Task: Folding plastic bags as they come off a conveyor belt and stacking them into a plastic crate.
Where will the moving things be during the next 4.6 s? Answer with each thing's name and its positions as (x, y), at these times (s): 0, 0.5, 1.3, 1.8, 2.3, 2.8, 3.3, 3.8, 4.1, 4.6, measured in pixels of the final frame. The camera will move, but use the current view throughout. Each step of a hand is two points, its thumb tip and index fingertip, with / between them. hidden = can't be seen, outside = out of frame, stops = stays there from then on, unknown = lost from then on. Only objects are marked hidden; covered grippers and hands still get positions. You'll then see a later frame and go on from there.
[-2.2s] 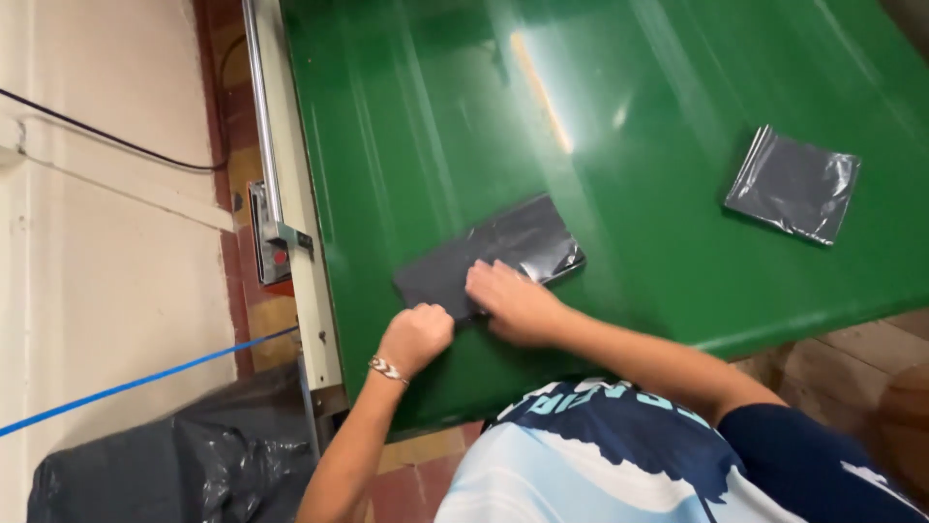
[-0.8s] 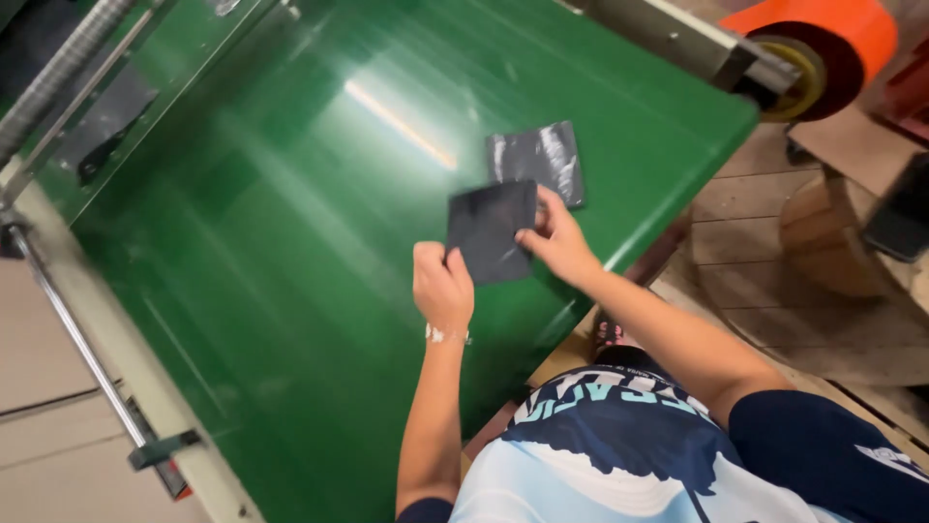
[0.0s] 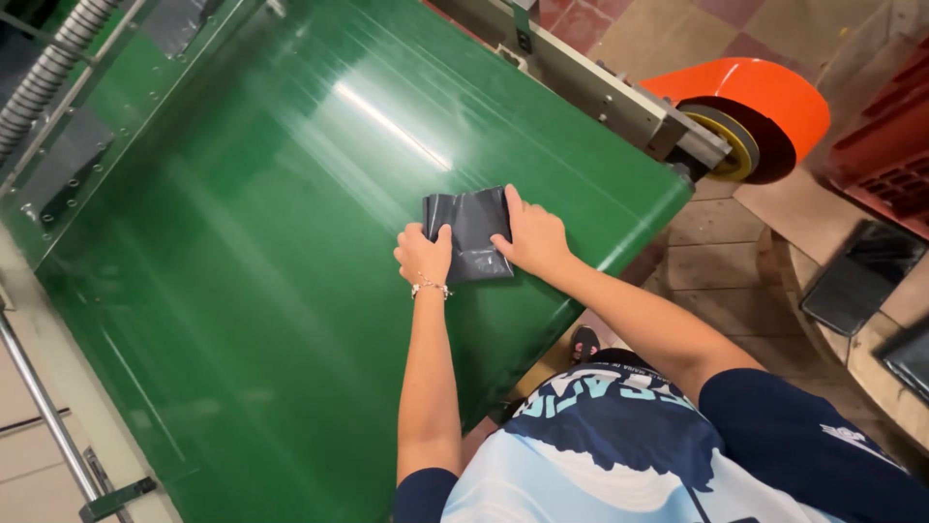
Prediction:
black plastic bag: (470, 234) (503, 337) (665, 431) outside outside outside stops
left hand: (448, 229)/(424, 231) (480, 347)/(475, 345) (619, 490)/(616, 490) outside/(868, 508) (916, 504)/(900, 484) (865, 511)/(849, 493) outside/(652, 522) outside outside outside
right hand: (494, 240)/(509, 186) (512, 342)/(480, 308) (722, 454)/(720, 441) outside outside outside (893, 367)/outside (546, 433)/(542, 411) (485, 440)/(477, 419) (477, 405)/(471, 386)

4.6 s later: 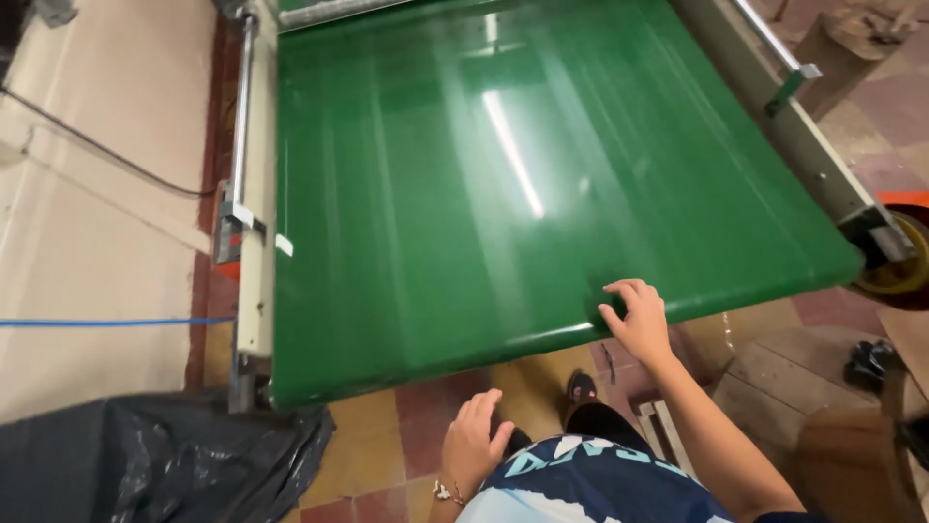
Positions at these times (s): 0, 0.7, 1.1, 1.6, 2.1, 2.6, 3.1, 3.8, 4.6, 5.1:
black plastic bag: hidden (592, 17) (592, 17) (592, 17) (642, 157) (652, 154) (673, 153) (636, 208) (642, 230) (664, 227)
left hand: (508, 425)/(500, 395) (588, 348)/(587, 325) (624, 324)/(621, 287) (642, 326)/(644, 287) (657, 312)/(643, 274) (651, 297)/(639, 273) (613, 241)/(613, 234) (570, 170)/(557, 158) (540, 246)/(540, 248) (658, 246)/(639, 213)
right hand: (605, 307)/(607, 292) (691, 254)/(698, 241) (729, 232)/(750, 220) (740, 263)/(787, 253) (735, 247)/(760, 243) (735, 221)/(748, 217) (778, 240)/(751, 206) (650, 164)/(655, 136) (715, 242)/(711, 235) (624, 234)/(626, 200)

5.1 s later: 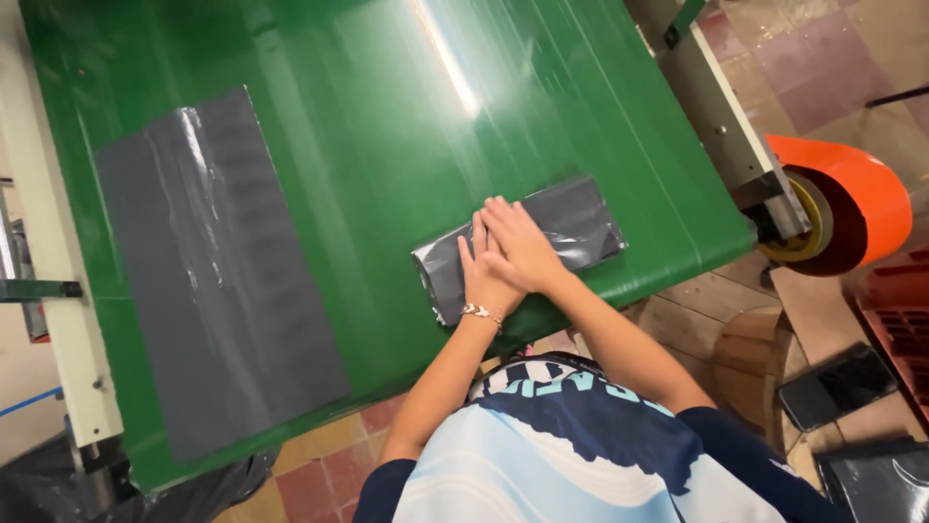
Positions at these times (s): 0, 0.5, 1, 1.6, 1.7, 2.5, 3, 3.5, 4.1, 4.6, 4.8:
black plastic bag: (525, 247) (526, 238) (545, 234) stops
black plastic bag: (221, 276) (221, 276) (221, 276) (221, 276) (221, 276) (206, 275) (201, 281) (202, 288) (209, 287) (248, 268) (245, 270)
left hand: (529, 257)/(505, 218) (482, 320)/(475, 317) (502, 223)/(496, 229) (460, 294)/(438, 278) (420, 350)/(383, 328) (289, 379)/(279, 370) (178, 445)/(175, 431) (136, 426)/(133, 428) (110, 428)/(158, 429) (184, 377)/(181, 375) (165, 372)/(161, 371)
right hand: (483, 256)/(484, 208) (511, 307)/(494, 267) (569, 251)/(558, 250) (511, 299)/(507, 293) (440, 344)/(426, 331) (304, 369)/(248, 354) (266, 386)/(259, 378) (292, 367)/(267, 366) (295, 394)/(285, 384) (316, 307)/(326, 278) (311, 297)/(317, 269)

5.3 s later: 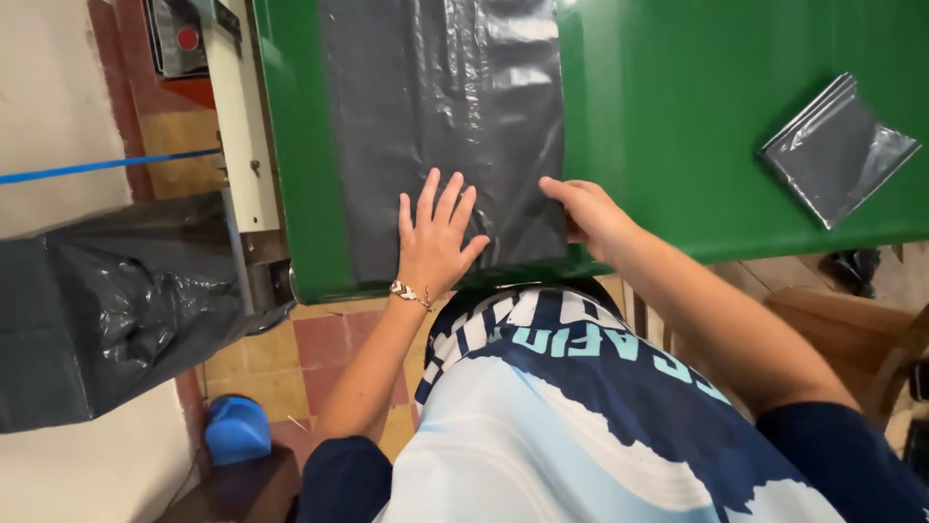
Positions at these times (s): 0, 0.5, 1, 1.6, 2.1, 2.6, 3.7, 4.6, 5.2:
black plastic bag: (450, 123) (453, 112) (472, 49) (474, 37) (458, 50) (470, 70) (611, 96) (790, 152) outside
left hand: (489, 237)/(472, 191) (435, 268)/(429, 239) (398, 106)/(390, 90) outside outside (413, 123)/(398, 93) (670, 62)/(656, 57) (883, 137)/(886, 119) outside
right hand: (538, 186)/(541, 195) (550, 220)/(579, 163) (678, 48)/(602, 108) outside (549, 7)/outside (560, 96)/(545, 68) (658, 120)/(674, 112) (912, 179)/outside outside

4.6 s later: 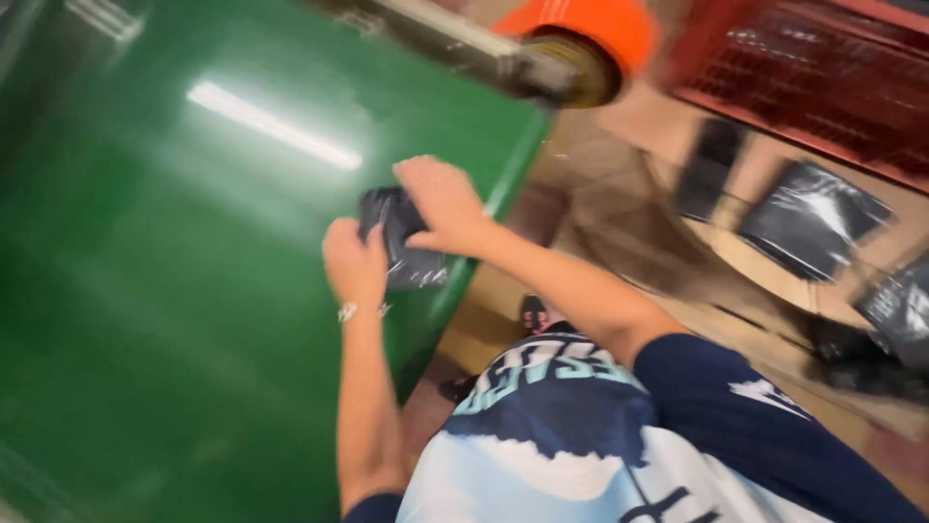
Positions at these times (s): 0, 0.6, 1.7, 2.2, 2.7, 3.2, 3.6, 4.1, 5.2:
black plastic bag: (402, 240) (811, 225) (797, 221) (797, 221) (797, 221) (797, 221) (797, 221) (797, 221) hidden
black plastic bag: hidden hidden hidden hidden outside outside outside (237, 226) (227, 207)
left hand: (382, 230)/(363, 230) (563, 266)/(561, 258) (543, 292)/(535, 277) (466, 331)/(460, 323) (371, 473)/(365, 468) outside (320, 493)/(314, 482) (400, 363)/(379, 347) (388, 302)/(358, 306)
right hand: (408, 245)/(401, 166) (876, 218)/(880, 210) (776, 202)/(833, 163) (709, 99)/(722, 76) (406, 331)/(398, 315) (348, 328)/(344, 308) (400, 254)/(404, 227) (428, 203)/(446, 178) (373, 167)/(376, 140)

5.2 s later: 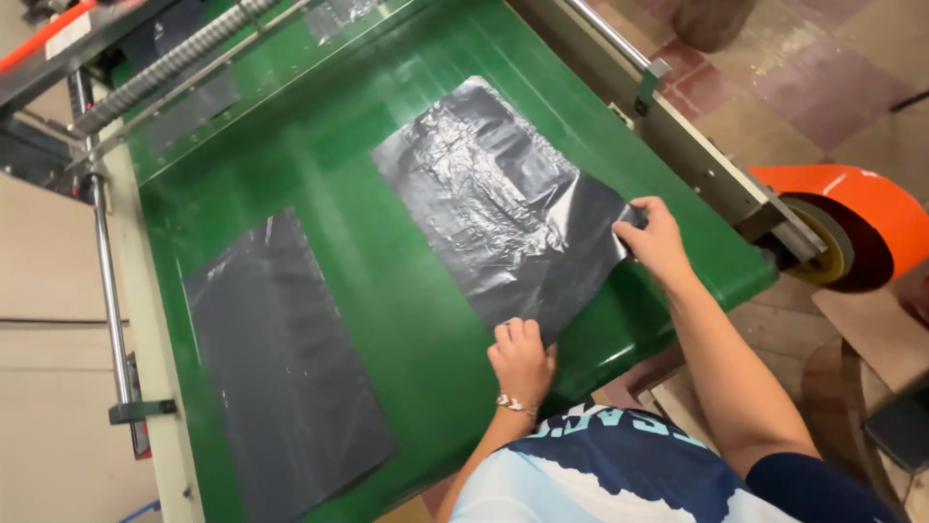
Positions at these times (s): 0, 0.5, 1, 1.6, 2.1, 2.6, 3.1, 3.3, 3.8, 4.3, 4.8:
black plastic bag: (501, 208) (495, 236) (488, 227) (491, 234) (494, 254) (500, 259) (518, 271) (531, 267) (533, 257) stops
left hand: (557, 349)/(533, 338) (456, 324)/(446, 316) (410, 206)/(404, 209) (406, 232)/(447, 223) (442, 270)/(410, 260) (500, 299)/(471, 258) (516, 317)/(517, 322) (487, 255)/(491, 274) (470, 315)/(446, 298) (378, 452)/(335, 431) (326, 483)/(297, 458)
right hand: (614, 233)/(626, 212) (619, 251)/(599, 226) (507, 164)/(523, 136) (519, 178)/(514, 172) (568, 256)/(560, 245) (509, 251)/(515, 209) (523, 342)/(514, 336) (560, 286)/(554, 289) (544, 305)/(543, 299) (356, 408)/(346, 394) (333, 425)/(314, 437)

